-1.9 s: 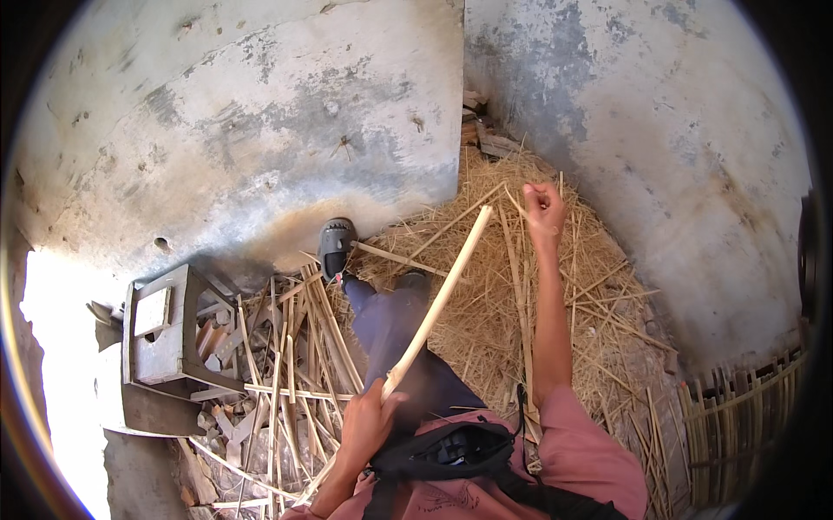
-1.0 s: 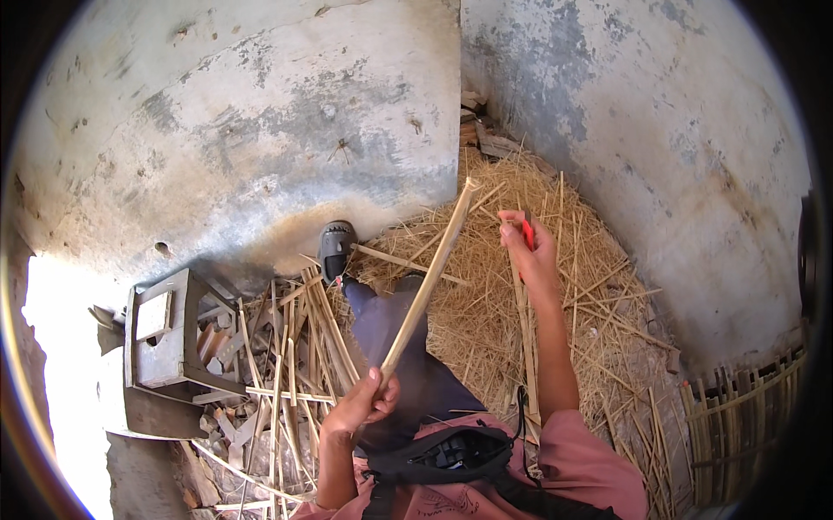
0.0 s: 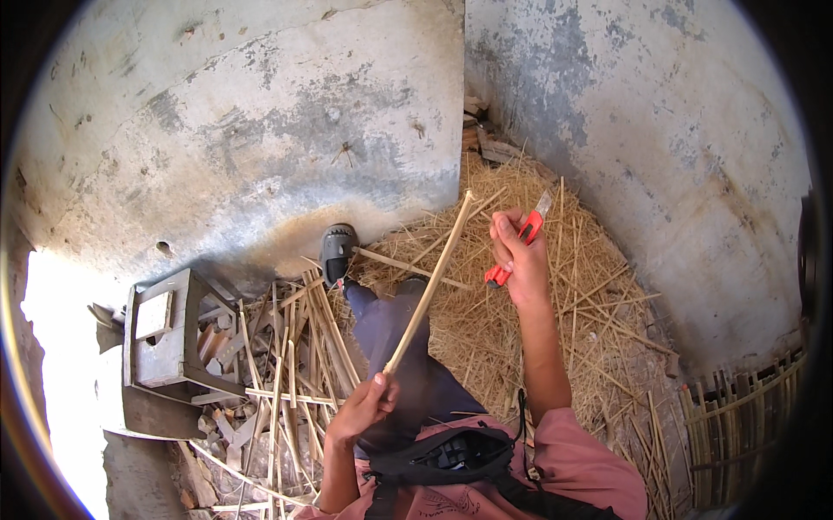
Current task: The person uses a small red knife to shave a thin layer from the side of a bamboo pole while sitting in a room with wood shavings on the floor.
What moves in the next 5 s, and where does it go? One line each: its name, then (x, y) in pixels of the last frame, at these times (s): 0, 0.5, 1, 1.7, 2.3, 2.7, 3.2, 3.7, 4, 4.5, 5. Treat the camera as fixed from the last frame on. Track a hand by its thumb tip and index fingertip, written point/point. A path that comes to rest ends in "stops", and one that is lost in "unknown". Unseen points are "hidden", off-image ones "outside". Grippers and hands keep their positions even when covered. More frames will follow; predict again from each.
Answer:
long pale bamboo strip: (387, 372) (369, 360) (318, 319) (357, 321) (391, 325) (392, 325) (393, 323) (392, 319) (382, 318) stops
red utility knife: (519, 242) (533, 274) (540, 316) (520, 271) (433, 335) (424, 342) (424, 338) (421, 337) (413, 338) (407, 340) (404, 344)
left hand: (376, 371)/(390, 400) (357, 355)/(375, 386) (307, 322)/(332, 347) (381, 347)/(370, 353) (419, 355)/(392, 333) (420, 351)/(390, 336) (416, 347)/(388, 331) (416, 345)/(398, 333) (402, 348)/(381, 337) (393, 346)/(383, 325) (395, 348)/(386, 335)
right hand: (500, 218)/(494, 220) (532, 284)/(523, 280) (550, 342)/(543, 336) (495, 271)/(496, 254) (418, 347)/(425, 328) (411, 352)/(413, 330) (410, 348)/(412, 327) (410, 349)/(408, 324) (409, 350)/(404, 330) (403, 354)/(400, 330) (405, 356)/(394, 330)

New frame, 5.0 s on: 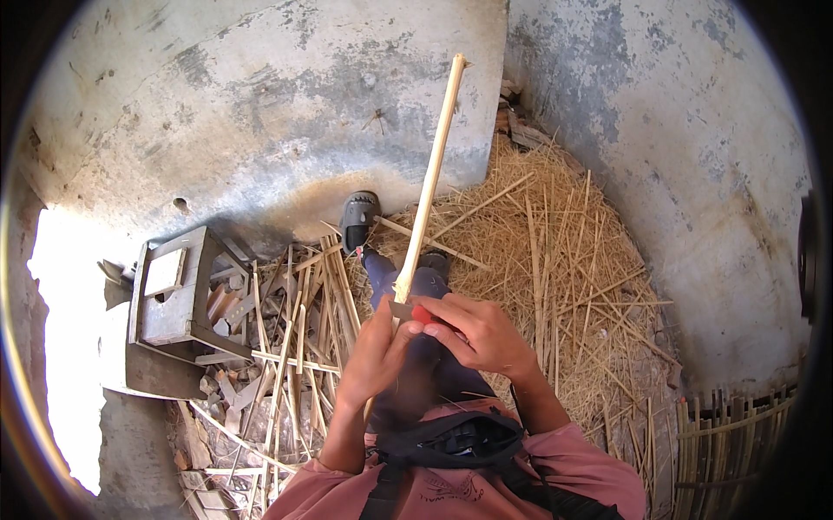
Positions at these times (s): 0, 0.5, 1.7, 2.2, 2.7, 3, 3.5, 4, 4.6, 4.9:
red utility knife: (429, 316) (426, 314) (423, 306) (429, 306) (427, 309) (423, 305) (424, 298) (429, 299) (426, 300) (422, 297)
left hand: (419, 320)/(409, 306) (419, 317)/(408, 306) (411, 301)/(405, 308) (412, 305)/(406, 304) (415, 312)/(405, 327) (410, 307)/(405, 309) (410, 298)/(410, 297) (419, 304)/(413, 299) (416, 300)/(402, 315) (414, 297)/(401, 317)
right hand: (429, 329)/(420, 301) (427, 327)/(421, 301) (417, 319)/(419, 291) (425, 316)/(421, 294) (422, 324)/(418, 297) (420, 318)/(417, 291) (421, 312)/(420, 282) (427, 311)/(422, 283) (424, 306)/(419, 293) (420, 303)/(414, 289)

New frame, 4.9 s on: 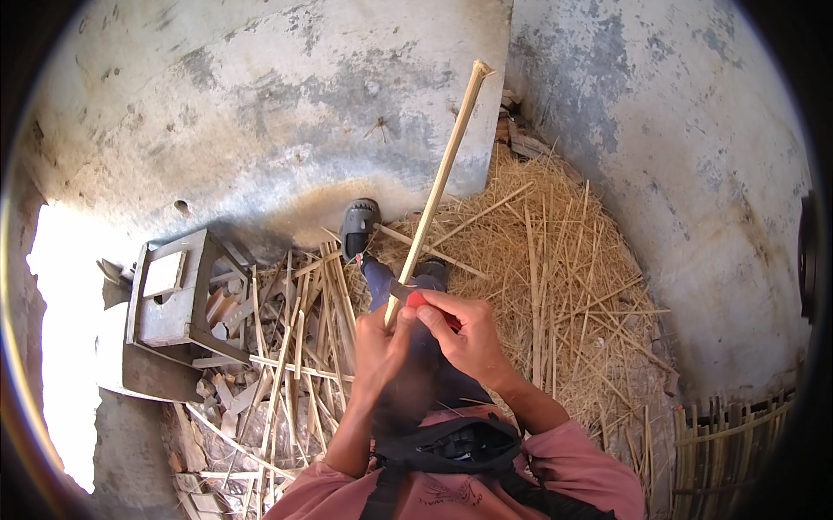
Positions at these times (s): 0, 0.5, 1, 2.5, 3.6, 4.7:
long pale bamboo strip: (401, 282) (403, 289) (402, 295) (394, 289) (404, 286) (409, 313)
red utility knife: (424, 303) (429, 311) (429, 314) (457, 292) (430, 300) (494, 286)
left hand: (416, 303)/(402, 323) (412, 313)/(392, 313) (422, 324)/(395, 307) (421, 322)/(384, 316) (427, 305)/(409, 308) (428, 339)/(398, 341)
right hand: (422, 308)/(416, 295) (422, 323)/(420, 307) (423, 327)/(420, 310) (444, 302)/(447, 284) (420, 309)/(425, 286) (480, 293)/(480, 285)

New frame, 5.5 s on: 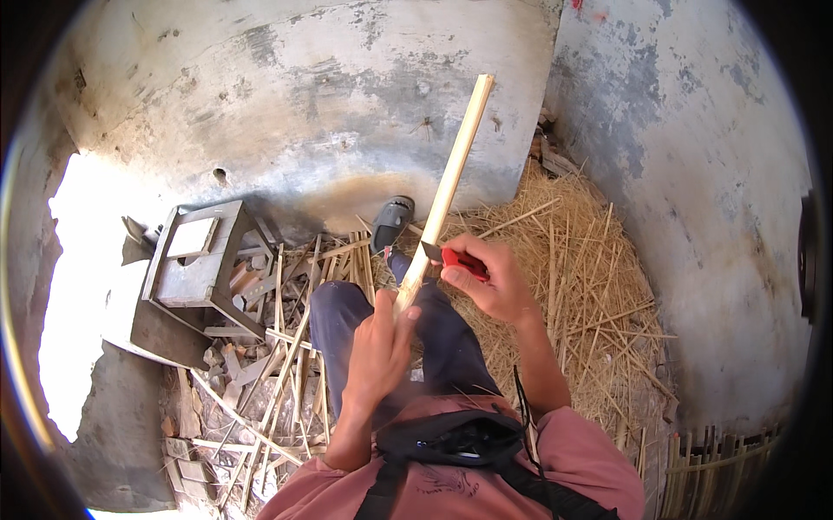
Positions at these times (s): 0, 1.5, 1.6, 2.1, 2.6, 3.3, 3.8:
long pale bamboo strip: (407, 291) (431, 203) (429, 205) (414, 212) (402, 211) (414, 223) (427, 247)
red utility knife: (457, 260) (466, 208) (459, 216) (439, 221) (424, 220) (440, 211) (478, 171)
left hand: (413, 307)/(397, 305) (436, 213)/(437, 226) (435, 218)/(437, 228) (435, 235)/(428, 230) (417, 219)/(412, 227) (429, 234)/(413, 245) (438, 261)/(422, 271)
right hand: (441, 275)/(446, 262) (459, 213)/(465, 211) (452, 220)/(457, 215) (432, 228)/(437, 221) (415, 226)/(419, 219) (432, 214)/(436, 211) (471, 169)/(475, 173)

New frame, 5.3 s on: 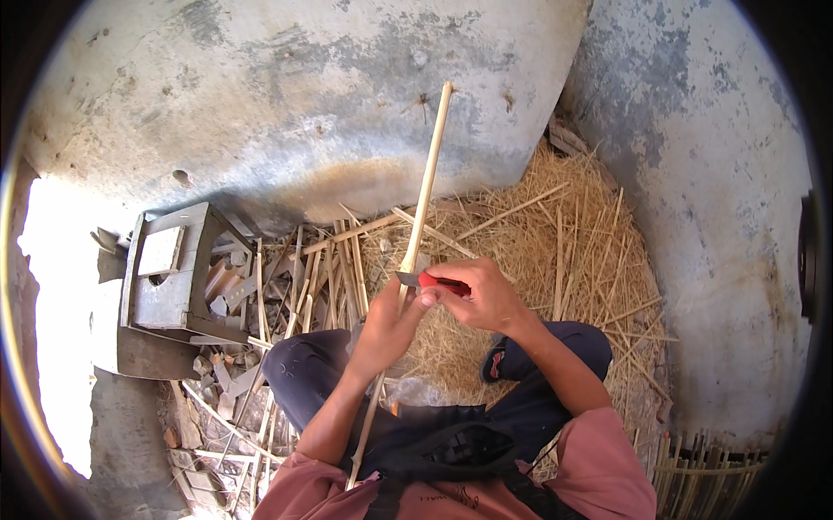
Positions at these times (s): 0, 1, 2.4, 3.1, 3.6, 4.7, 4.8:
red utility knife: (433, 282) (446, 250) (429, 282) (452, 255) (431, 278) (441, 236) (464, 214)
right hand: (431, 295)/(427, 277) (437, 256)/(440, 247) (422, 289)/(424, 274) (440, 266)/(449, 255) (426, 290)/(425, 275) (433, 247)/(434, 236) (454, 220)/(454, 214)

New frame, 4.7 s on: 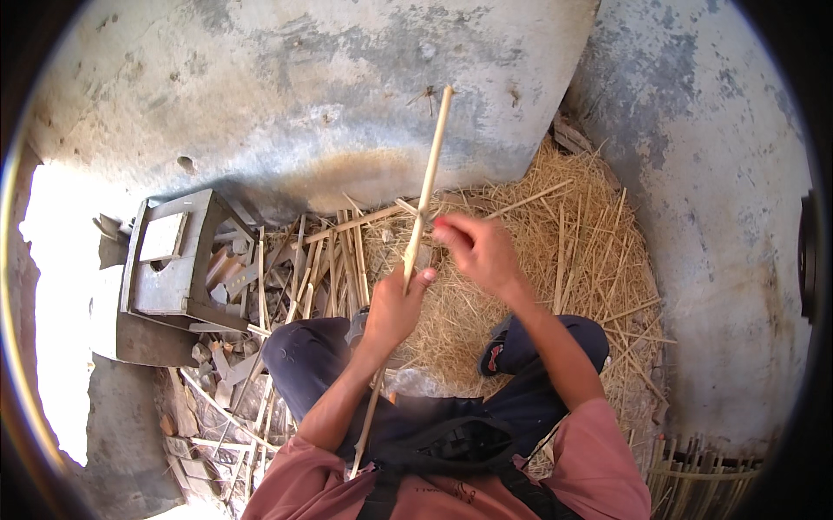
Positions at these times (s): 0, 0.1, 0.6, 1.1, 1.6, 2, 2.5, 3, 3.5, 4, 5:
long pale bamboo strip: (411, 253) (418, 261) (427, 275) (436, 279) (428, 271) (421, 258) (417, 260) (417, 255) (415, 254) stops
red utility knife: (445, 225) (469, 204) (500, 160) (531, 174) (547, 197) (452, 264) (441, 277) (440, 269) (439, 270) (437, 267) (434, 264)
left hand: (431, 269)/(414, 283) (439, 278)/(418, 290) (447, 294)/(423, 305) (444, 292)/(431, 307) (431, 284)/(422, 293) (446, 289)/(424, 283) (445, 290)/(429, 271) (440, 281)/(428, 274) (441, 280)/(422, 274) (438, 274)/(424, 275) (431, 270)/(421, 272)
right hand: (437, 236)/(438, 225) (458, 210)/(459, 204) (490, 162)/(492, 159) (521, 142)/(507, 154) (538, 161)/(528, 168) (444, 278)/(449, 265) (433, 292)/(436, 275) (428, 282)/(435, 271) (429, 283)/(433, 273) (426, 279)/(432, 268) (422, 273)/(430, 265)

